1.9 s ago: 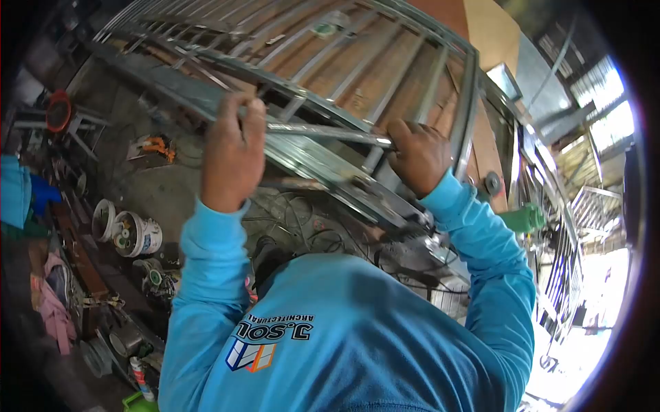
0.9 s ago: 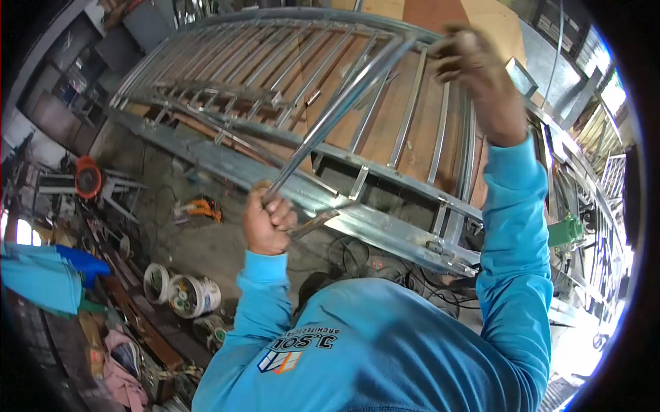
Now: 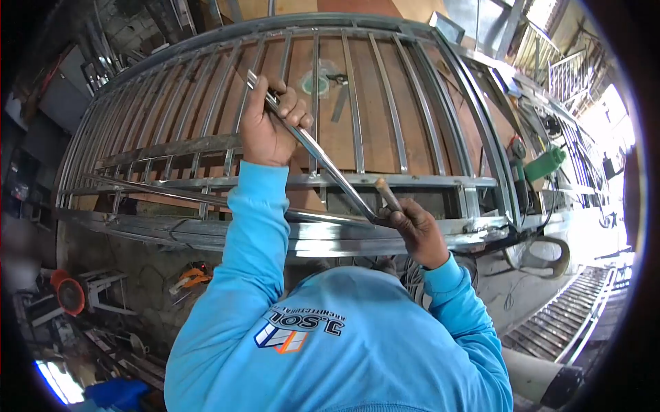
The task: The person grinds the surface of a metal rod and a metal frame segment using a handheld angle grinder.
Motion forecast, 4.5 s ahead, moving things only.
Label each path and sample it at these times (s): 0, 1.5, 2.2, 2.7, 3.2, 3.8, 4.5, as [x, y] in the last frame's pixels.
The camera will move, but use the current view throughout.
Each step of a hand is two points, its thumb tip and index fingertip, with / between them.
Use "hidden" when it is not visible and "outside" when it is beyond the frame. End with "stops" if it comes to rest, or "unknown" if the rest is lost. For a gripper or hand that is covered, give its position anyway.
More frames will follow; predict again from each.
J-shaped bent metal rod: [320, 157] [387, 153] [390, 115] [370, 130] [380, 137] [382, 137] [380, 122]
left hand: [248, 82]/[283, 88] [296, 41]/[321, 71] [349, 47]/[366, 66] [321, 32]/[341, 56] [313, 37]/[329, 65] [327, 37]/[345, 65] [344, 32]/[355, 51]
right hand: [393, 213]/[387, 211] [441, 237]/[421, 244] [411, 215]/[422, 207] [433, 209]/[422, 219] [426, 221]/[415, 230] [424, 224]/[430, 228] [412, 187]/[403, 192]

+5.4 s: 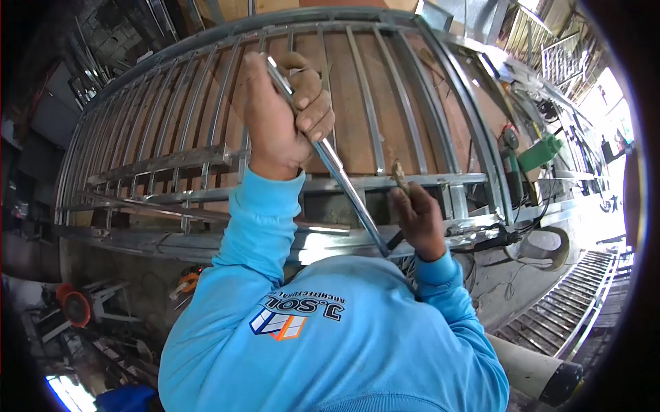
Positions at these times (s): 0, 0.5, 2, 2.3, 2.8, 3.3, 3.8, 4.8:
J-shaped bent metal rod: [332, 163] [319, 198] [356, 163] [372, 176] [372, 179] [342, 134] [286, 150] [275, 98]
left hand: [248, 55]/[303, 62] [271, 136]/[292, 148] [316, 66]/[344, 96] [283, 77]/[326, 109] [310, 110]/[321, 130] [342, 182]/[326, 160] [259, 166]/[256, 156] [253, 98]/[245, 106]
right hand: [394, 193]/[397, 201] [384, 230]/[388, 224] [402, 225]/[385, 219] [386, 225]/[370, 220] [421, 227]/[405, 201] [344, 144]/[337, 131] [388, 113]/[389, 106] [459, 148]/[461, 150]

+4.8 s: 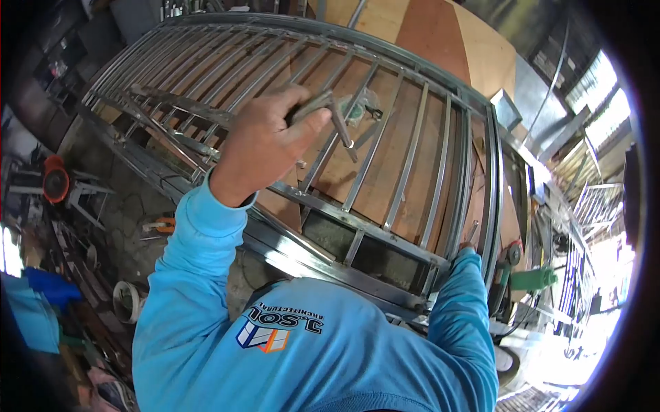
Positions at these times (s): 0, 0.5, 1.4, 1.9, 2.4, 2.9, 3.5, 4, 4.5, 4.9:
J-shaped bent metal rod: [339, 124] [355, 129] [355, 108] [358, 108] [367, 106] [381, 119] [354, 101] [354, 118] [307, 109] [347, 134]
long steel bar: [472, 233] [465, 145] [420, 147] [384, 168] [455, 149] [488, 143] [428, 178] [400, 207] stops
short shiny round metal tube: hidden hidden hidden hidden hidden hidden hidden hidden [452, 195] [420, 265]
left hand: [323, 114]/[312, 115] [349, 111]/[337, 106] [347, 81]/[343, 72] [352, 73]/[345, 76] [359, 68]/[355, 66] [362, 95]/[359, 85] [320, 69]/[316, 72] [305, 76]/[302, 82] [242, 95]/[249, 109] [353, 138]/[347, 132]
right hand: [464, 241]/[466, 243] [461, 182]/[465, 162] [434, 201]/[435, 159] [410, 200]/[399, 173] [458, 198]/[465, 169] [450, 180]/[458, 159] [416, 200]/[423, 190] [382, 182]/[382, 174] [447, 204]/[460, 197] [430, 256]/[411, 253]

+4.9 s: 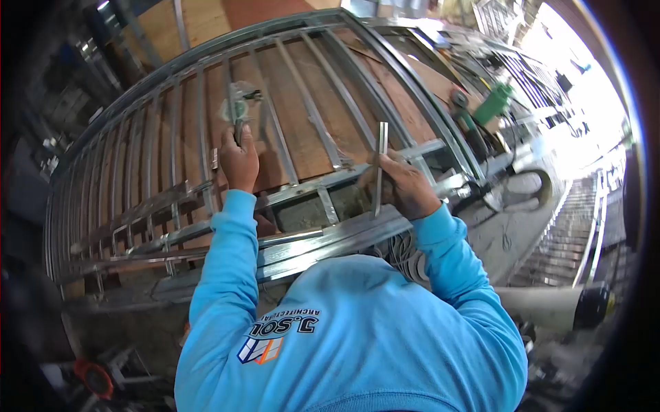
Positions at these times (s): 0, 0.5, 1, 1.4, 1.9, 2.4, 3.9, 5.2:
J-shaped bent metal rod: [238, 129] [271, 146] hidden hidden hidden hidden hidden hidden
short shiny round metal tube: [381, 168] [418, 237] [478, 181] [458, 137] [464, 122] [470, 108] [465, 119] [465, 119]
green angle grinder: [466, 123] [466, 123] [466, 123] [477, 119] [465, 115] [535, 154] [529, 139] [522, 136]
left hand: [245, 127]/[238, 128] [276, 150]/[266, 146] [461, 194]/[466, 171] [457, 134]/[456, 127] [443, 145]/[447, 134] [475, 113]/[468, 109] [538, 158]/[526, 150] [530, 151]/[520, 153]
right hand: [382, 155]/[367, 166] [431, 232]/[429, 217] [497, 178]/[491, 165] [481, 134]/[486, 133] [464, 129]/[464, 126] [527, 170]/[521, 153] [511, 116]/[513, 118] [500, 109]/[501, 108]

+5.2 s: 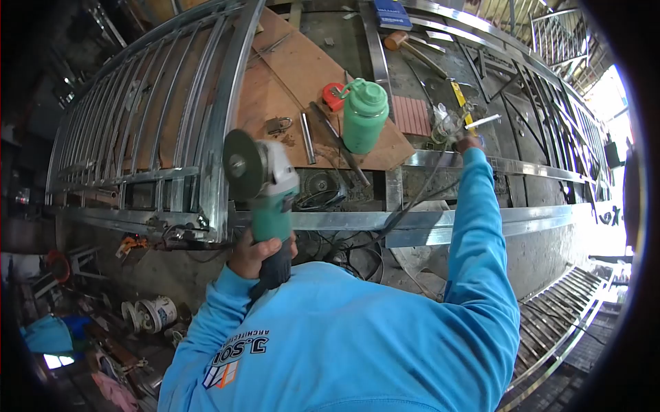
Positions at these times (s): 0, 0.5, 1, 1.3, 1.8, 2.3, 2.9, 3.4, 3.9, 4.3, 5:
short shiny round metal tube: [307, 138] [307, 138] [305, 137] [314, 215] [309, 210] [309, 209] [308, 209] [311, 210] [310, 210] [310, 208] [313, 214]
green angle grinder: [270, 206] [380, 217] [406, 281] [380, 275] [357, 266] [353, 264] stops
left hand: [277, 242]/[289, 232] [337, 243]/[332, 230] [309, 130]/[300, 129] [316, 204]/[304, 186] [314, 198]/[308, 192] [313, 196]/[310, 192] [312, 196]/[308, 193] [314, 195]/[310, 193] [313, 195]/[310, 194] [314, 195]/[309, 191] [310, 185]/[309, 191]
right hand: [457, 136]/[465, 137] [375, 228]/[370, 209] [394, 292]/[412, 266] [369, 289]/[392, 257] [346, 283]/[364, 254] [344, 279]/[366, 250] [342, 276]/[361, 248] [340, 272]/[360, 245] [339, 273]/[359, 244] [342, 272]/[360, 245] [340, 277]/[357, 250]

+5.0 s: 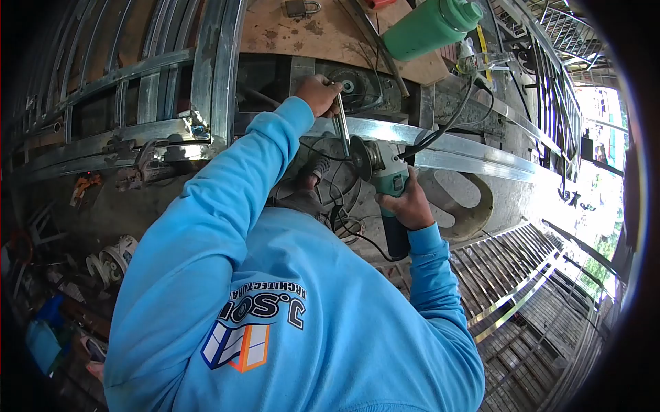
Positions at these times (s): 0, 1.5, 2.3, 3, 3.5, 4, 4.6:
green angle grinder: [390, 178] [390, 170] [389, 165] [388, 160] [389, 159] stops
right hand: [381, 198]/[394, 167] [380, 188]/[395, 159] [379, 182]/[393, 155] [379, 178]/[394, 151] [379, 176]/[395, 147] [378, 171]/[392, 141] [378, 170]/[390, 142]

